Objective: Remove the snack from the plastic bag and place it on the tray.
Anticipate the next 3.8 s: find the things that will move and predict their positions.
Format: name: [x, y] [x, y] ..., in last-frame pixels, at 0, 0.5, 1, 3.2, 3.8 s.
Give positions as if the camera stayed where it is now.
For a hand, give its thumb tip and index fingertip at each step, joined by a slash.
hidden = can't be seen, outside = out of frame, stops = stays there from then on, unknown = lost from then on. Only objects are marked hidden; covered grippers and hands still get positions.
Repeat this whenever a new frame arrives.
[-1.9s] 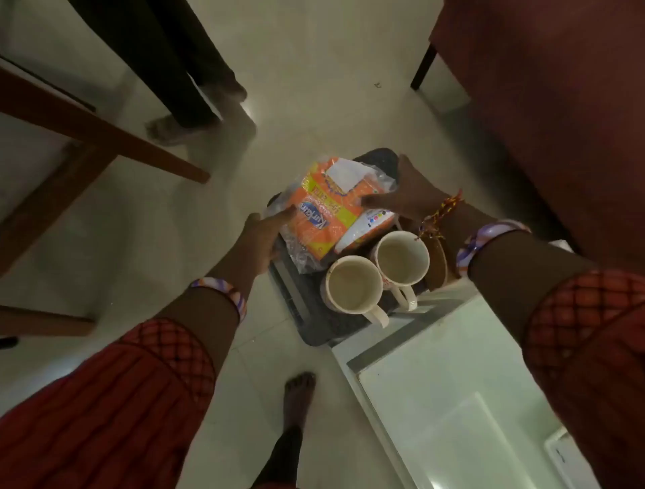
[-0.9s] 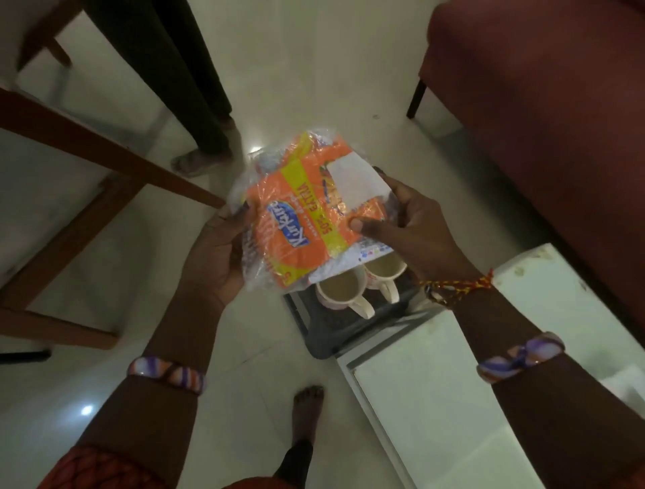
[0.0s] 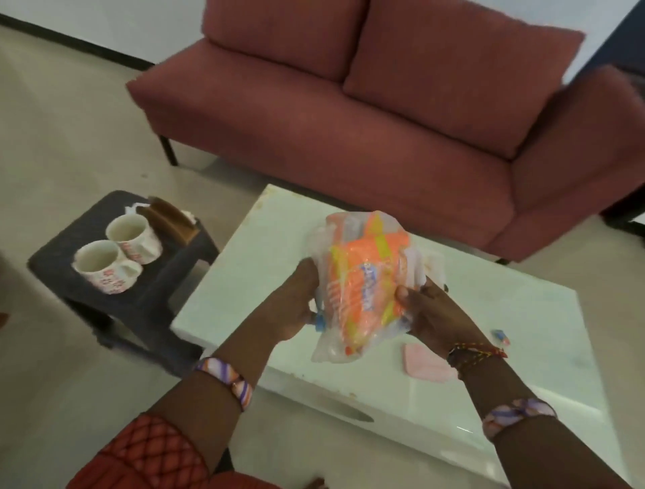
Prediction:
clear zip bag with blue seal: [363, 282] [419, 330] [360, 302] [361, 343] [333, 321]
orange Kurkure snack packet: hidden hidden hidden [345, 325] [414, 297]
left hand: [327, 258]/[343, 278] [356, 268]/[362, 278] [362, 282]/[373, 273] [345, 291]/[345, 284] [326, 279]/[325, 278]
right hand: [397, 291]/[376, 273] [500, 378]/[457, 341] [440, 327]/[429, 331] [345, 350]/[333, 338] [433, 294]/[416, 297]

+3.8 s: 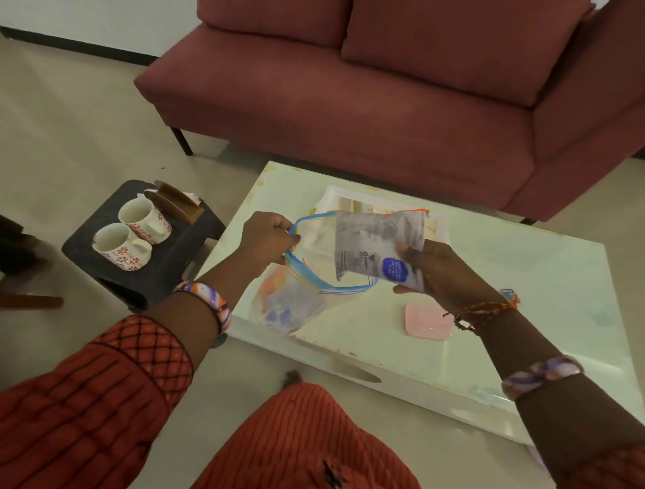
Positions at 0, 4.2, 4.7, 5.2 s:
clear zip bag with blue seal: [307, 277] [402, 298] [396, 302] [388, 312]
orange Kurkure snack packet: [379, 248] [442, 264] stops
orange Kurkure snack packet: hidden [382, 284] [385, 291] [396, 308]
left hand: [299, 239]/[296, 237] [384, 282]/[385, 274] [380, 280]/[378, 282] [360, 277]/[357, 281]
right hand: [395, 243]/[383, 249] [402, 297]/[402, 286] [398, 288]/[397, 292] [406, 309]/[413, 311]

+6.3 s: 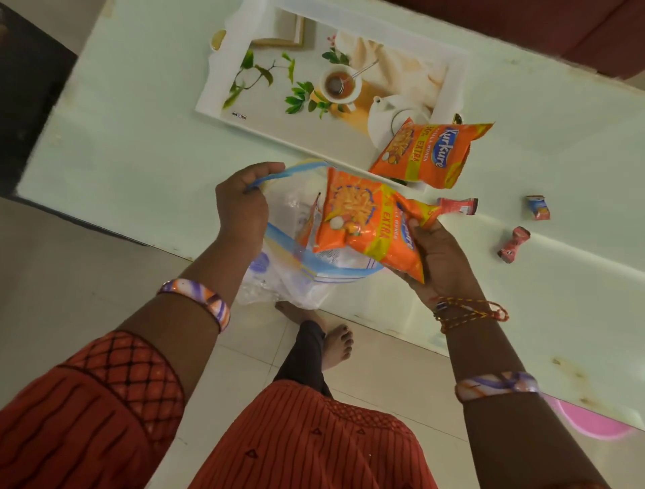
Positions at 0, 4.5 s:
clear zip bag with blue seal: [297, 237] [305, 200]
orange Kurkure snack packet: [371, 222] [423, 70]
left hand: [255, 207]/[280, 167] [278, 180]/[283, 137]
right hand: [402, 206]/[388, 198] [292, 192]/[307, 171]

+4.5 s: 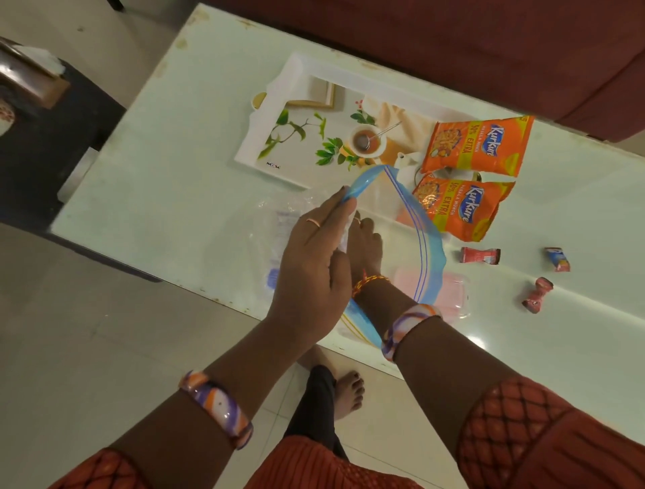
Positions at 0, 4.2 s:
clear zip bag with blue seal: [358, 252] [281, 293]
left hand: [334, 233]/[339, 194] [241, 243]/[260, 224]
right hand: [327, 238]/[339, 219] [273, 276]/[282, 280]

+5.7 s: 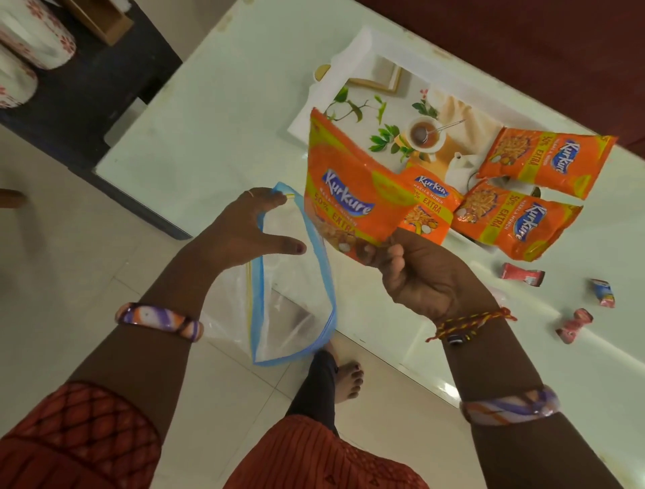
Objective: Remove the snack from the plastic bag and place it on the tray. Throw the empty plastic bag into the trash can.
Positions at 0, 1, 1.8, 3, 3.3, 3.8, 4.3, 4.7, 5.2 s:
clear zip bag with blue seal: [274, 287] [309, 226] [353, 84] [347, 104] [344, 109] [342, 110] [370, 86] [347, 28] outside
orange Kurkure snack packet: [514, 219] [514, 219] [514, 219] [514, 219] [514, 219] [526, 224] [511, 228] stops
orange Kurkure snack packet: [428, 204] [428, 204] [428, 204] [458, 171] [486, 175] [488, 199] stops
orange Kurkure snack packet: [353, 194] [432, 113] [495, 101] [498, 93] stops
left hand: [304, 242]/[288, 189] [385, 136]/[348, 111] [420, 53]/[419, 37] [388, 97]/[404, 76] [381, 117]/[399, 90] [378, 119]/[396, 89] [371, 77]/[397, 32] [501, 90]/[475, 36] unknown
right hand: [358, 235]/[360, 235] [433, 155]/[429, 166] [518, 119]/[548, 97] [401, 200]/[415, 167] [432, 220]/[429, 174] [479, 213]/[485, 186] [407, 159]/[504, 85] [468, 72]/[454, 37] unknown

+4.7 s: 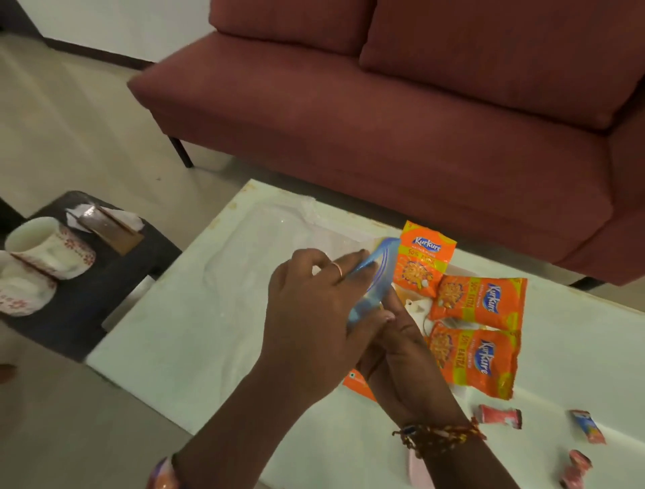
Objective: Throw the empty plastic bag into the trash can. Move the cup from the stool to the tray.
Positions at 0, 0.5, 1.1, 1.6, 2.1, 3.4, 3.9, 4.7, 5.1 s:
clear zip bag with blue seal: [277, 277] [446, 400] outside [539, 284] outside outside outside hidden hidden
left hand: [384, 305]/[365, 265] [456, 238]/[598, 68] outside [499, 295]/[513, 251] outside outside outside [397, 368]/[390, 363] [202, 286]/[211, 281]
right hand: [356, 303]/[353, 264] [508, 372]/[560, 198] outside [479, 376]/[479, 302] outside outside outside [431, 398]/[417, 373] [240, 319]/[240, 297]

